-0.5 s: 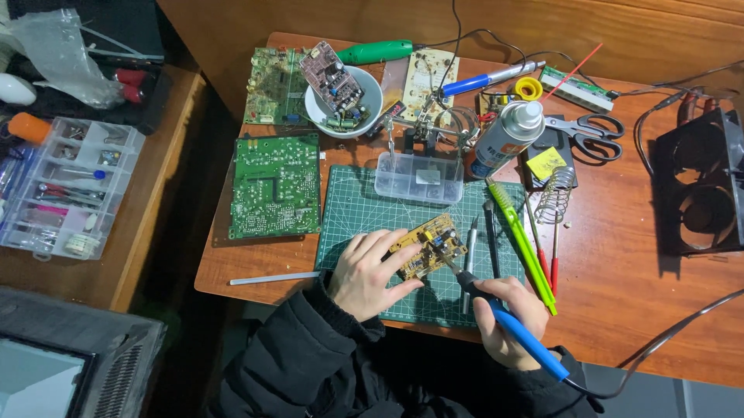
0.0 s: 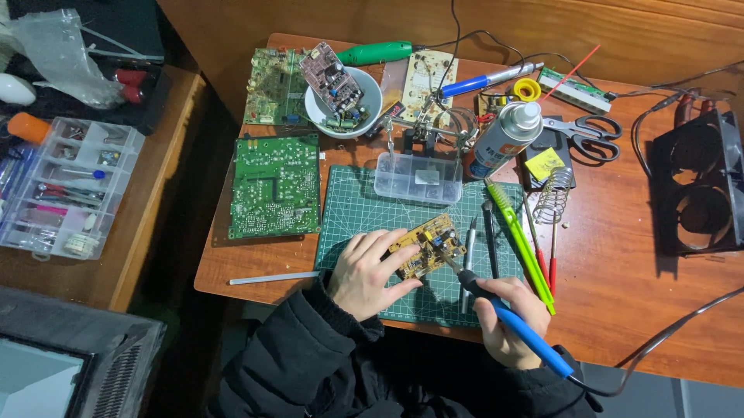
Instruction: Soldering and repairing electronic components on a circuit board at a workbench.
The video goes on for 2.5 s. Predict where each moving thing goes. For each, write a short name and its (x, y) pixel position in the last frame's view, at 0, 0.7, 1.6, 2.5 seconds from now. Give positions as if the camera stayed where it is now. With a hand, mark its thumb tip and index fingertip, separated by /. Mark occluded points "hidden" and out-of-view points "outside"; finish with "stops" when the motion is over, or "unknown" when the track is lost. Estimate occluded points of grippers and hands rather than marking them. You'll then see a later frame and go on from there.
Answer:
blue-handled soldering iron: (513, 323) (532, 310) (522, 296) (536, 310)
right hand: (478, 301)/(479, 282) (499, 287)/(496, 277) (491, 269)/(487, 267) (506, 281)/(498, 277)

